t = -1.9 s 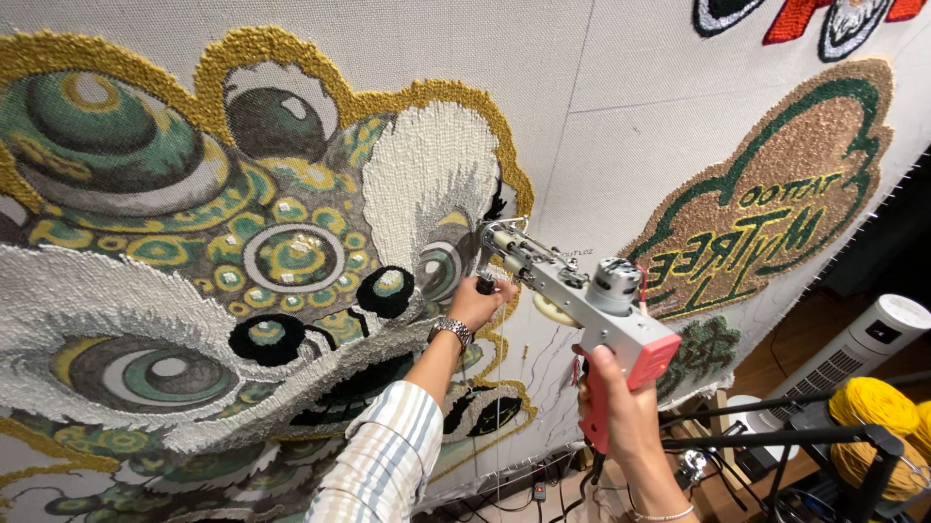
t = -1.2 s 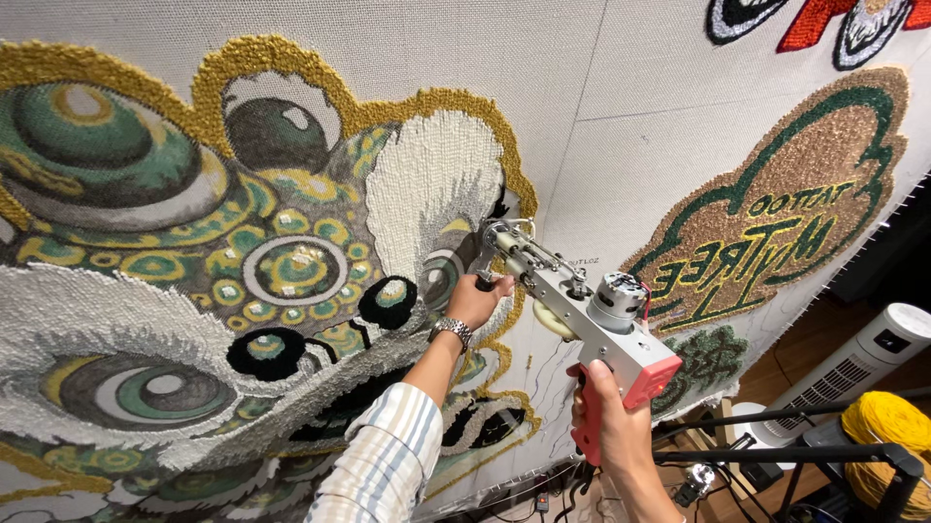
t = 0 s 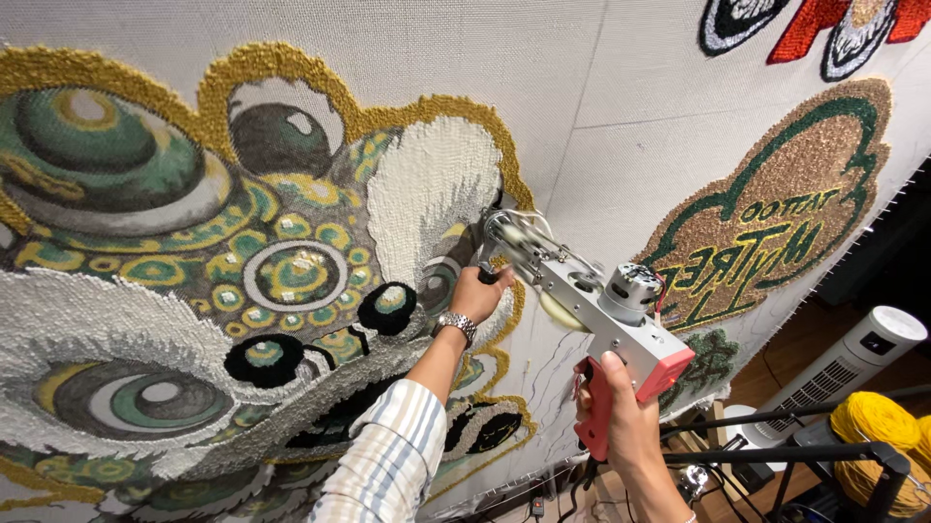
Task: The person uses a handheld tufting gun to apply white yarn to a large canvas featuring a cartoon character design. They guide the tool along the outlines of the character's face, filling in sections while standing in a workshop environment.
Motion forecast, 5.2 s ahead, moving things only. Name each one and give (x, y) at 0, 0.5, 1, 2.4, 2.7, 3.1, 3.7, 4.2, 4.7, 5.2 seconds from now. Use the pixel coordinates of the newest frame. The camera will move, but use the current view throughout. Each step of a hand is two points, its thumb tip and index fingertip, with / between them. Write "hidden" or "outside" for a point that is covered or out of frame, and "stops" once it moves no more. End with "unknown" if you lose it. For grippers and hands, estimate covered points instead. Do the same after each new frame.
silver and pink tufting gun: (599, 312) (636, 305) (696, 329) (661, 324) (628, 313) (596, 313) (609, 306) (614, 307) (614, 300) (682, 317)
left hand: (511, 273)/(500, 288) (547, 287)/(545, 287) (582, 310)/(581, 314) (554, 318)/(546, 324) (545, 296)/(537, 304) (514, 278)/(492, 299) (520, 266)/(499, 287) (533, 278)/(526, 277) (529, 270)/(522, 275) (572, 290)/(568, 293)
right hand: (610, 356)/(596, 367) (683, 353)/(647, 361) (773, 390)/(688, 385) (708, 365)/(664, 378) (658, 359)/(640, 357) (601, 355)/(590, 368) (618, 348)/(603, 360) (636, 357)/(617, 358) (636, 350)/(607, 355) (741, 371)/(690, 362)

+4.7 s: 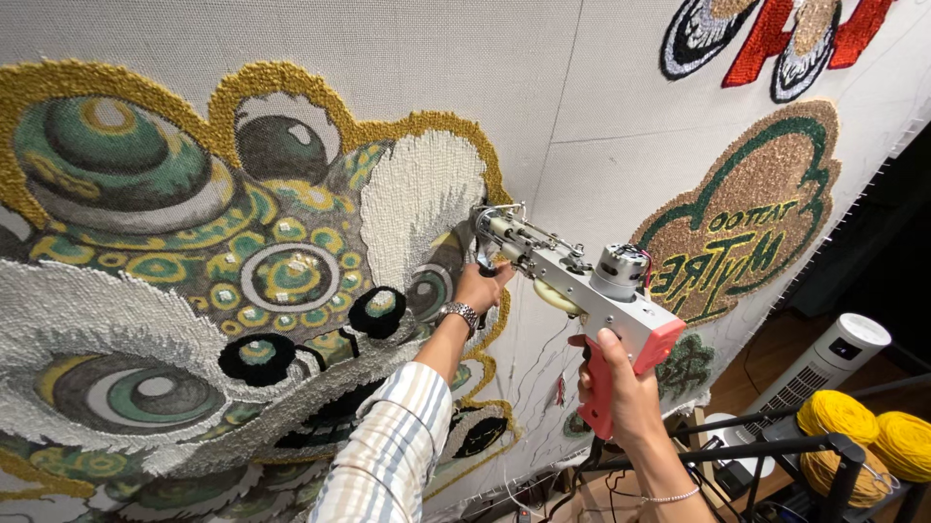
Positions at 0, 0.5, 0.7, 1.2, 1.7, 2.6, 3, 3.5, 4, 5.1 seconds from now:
silver and pink tufting gun: (589, 295) (650, 308) (677, 322) (658, 331) (640, 323) (605, 306) (578, 300) (574, 307) (582, 294) (594, 275)
left hand: (513, 272)/(506, 277) (552, 289)/(549, 292) (563, 300)/(560, 298) (556, 319)/(550, 320) (541, 322)/(538, 323) (531, 301)/(525, 305) (521, 291)/(512, 297) (507, 280)/(503, 284) (505, 268)/(503, 272) (508, 249)/(506, 258)
right hand: (606, 333)/(582, 342) (698, 349)/(656, 346) (731, 369)/(665, 361) (706, 375)/(650, 380) (690, 361)/(644, 378) (633, 346)/(615, 351) (587, 341)/(586, 348) (581, 340)/(572, 355) (593, 329)/(583, 335) (608, 309)/(583, 324)

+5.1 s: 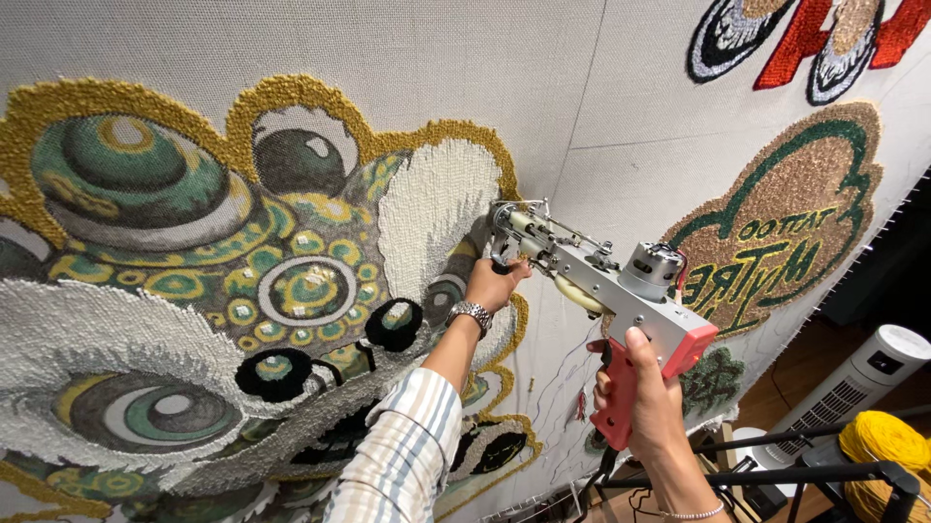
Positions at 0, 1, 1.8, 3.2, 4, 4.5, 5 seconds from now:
silver and pink tufting gun: (618, 295) (624, 280) (647, 285) (690, 341) (674, 337) (651, 327) (605, 323)
left hand: (527, 266)/(524, 274) (532, 253)/(526, 259) (560, 264)/(549, 253) (574, 334)/(573, 338) (562, 342)/(556, 344) (558, 325)/(549, 329) (529, 313)/(520, 315)
right hand: (636, 335)/(607, 348) (645, 319)/(612, 340) (685, 331)/(635, 340) (758, 389)/(696, 397) (738, 378)/(676, 390) (696, 368)/(665, 374) (619, 365)/(603, 374)

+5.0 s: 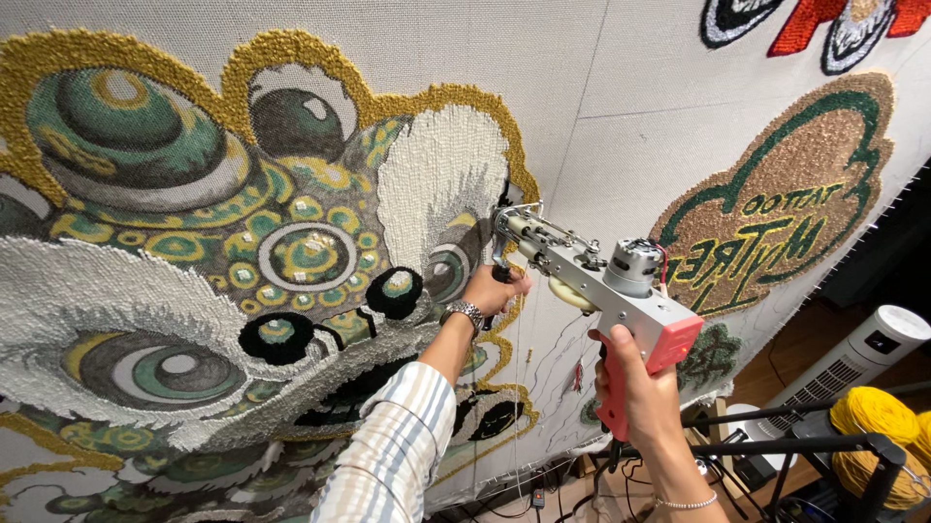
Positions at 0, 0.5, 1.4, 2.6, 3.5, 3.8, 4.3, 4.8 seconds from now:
silver and pink tufting gun: (605, 292) (613, 300) (610, 294) (616, 280) (624, 256) (622, 255) (630, 250) (640, 247)
left hand: (529, 282)/(520, 285) (522, 292)/(513, 295) (533, 264)/(528, 271) (532, 251)/(527, 260) (531, 234)/(526, 242) (529, 231)/(525, 238) (533, 226)/(530, 235) (539, 223)/(535, 228)
right hand: (618, 331)/(602, 341) (627, 336)/(601, 348) (621, 333)/(599, 353) (631, 317)/(607, 336) (645, 294)/(601, 315) (645, 292)/(611, 311) (657, 287)/(607, 311) (664, 287)/(611, 311)

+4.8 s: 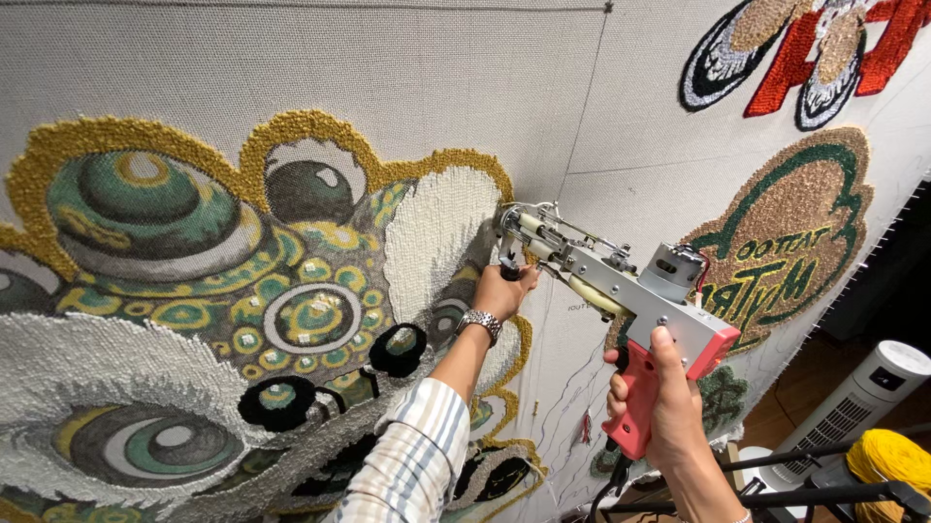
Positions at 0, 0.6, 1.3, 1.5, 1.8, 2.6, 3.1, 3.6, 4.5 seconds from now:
silver and pink tufting gun: (634, 295) (662, 304) (730, 341) (713, 350) (695, 345) (690, 358) (680, 355) (665, 351) (596, 349)
left hand: (536, 273)/(532, 277) (567, 287)/(560, 287) (602, 320)/(593, 313) (589, 329)/(583, 330) (581, 341)/(574, 345) (583, 347)/(577, 361) (574, 350)/(571, 357) (560, 350)/(559, 354) (529, 328)/(525, 333)
right hand: (661, 334)/(612, 359) (714, 345)/(665, 349) (824, 400)/(716, 393) (803, 403)/(701, 402) (782, 394)/(691, 404) (769, 402)/(680, 415) (754, 395)/(692, 415) (731, 392)/(672, 412) (600, 393)/(596, 401)

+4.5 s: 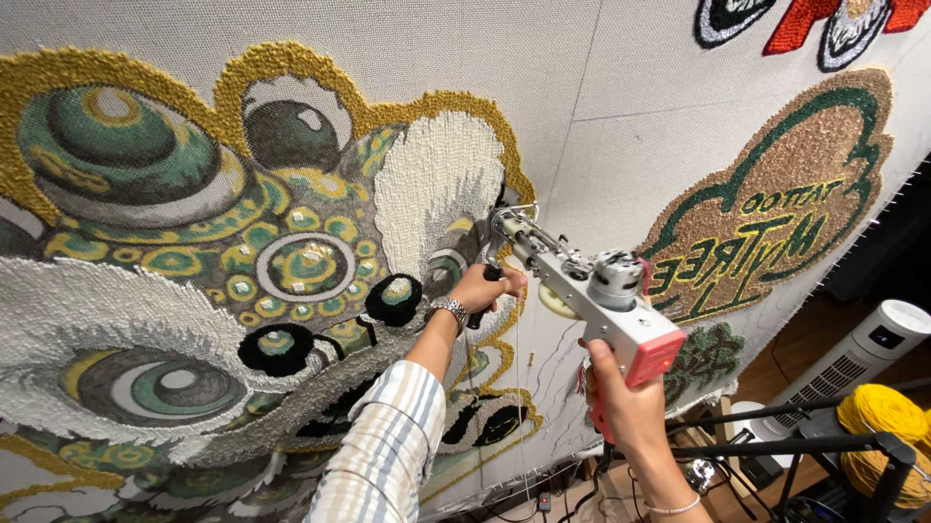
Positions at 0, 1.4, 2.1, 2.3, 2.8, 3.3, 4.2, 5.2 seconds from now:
silver and pink tufting gun: (594, 301) (596, 287) (604, 275) (596, 276) (597, 268) (602, 265) (656, 254) (730, 272)
left hand: (525, 279)/(521, 284) (515, 245)/(498, 271) (515, 239)/(501, 260) (516, 236)/(508, 257) (520, 224)/(512, 244) (520, 221)/(512, 243) (559, 238)/(560, 241) (582, 266)/(592, 268)
right hand: (594, 344)/(590, 352) (605, 324)/(592, 331) (618, 314)/(586, 329) (601, 315)/(584, 330) (600, 311)/(588, 324) (607, 306)/(595, 321) (694, 299)/(652, 307) (821, 321)/(735, 315)

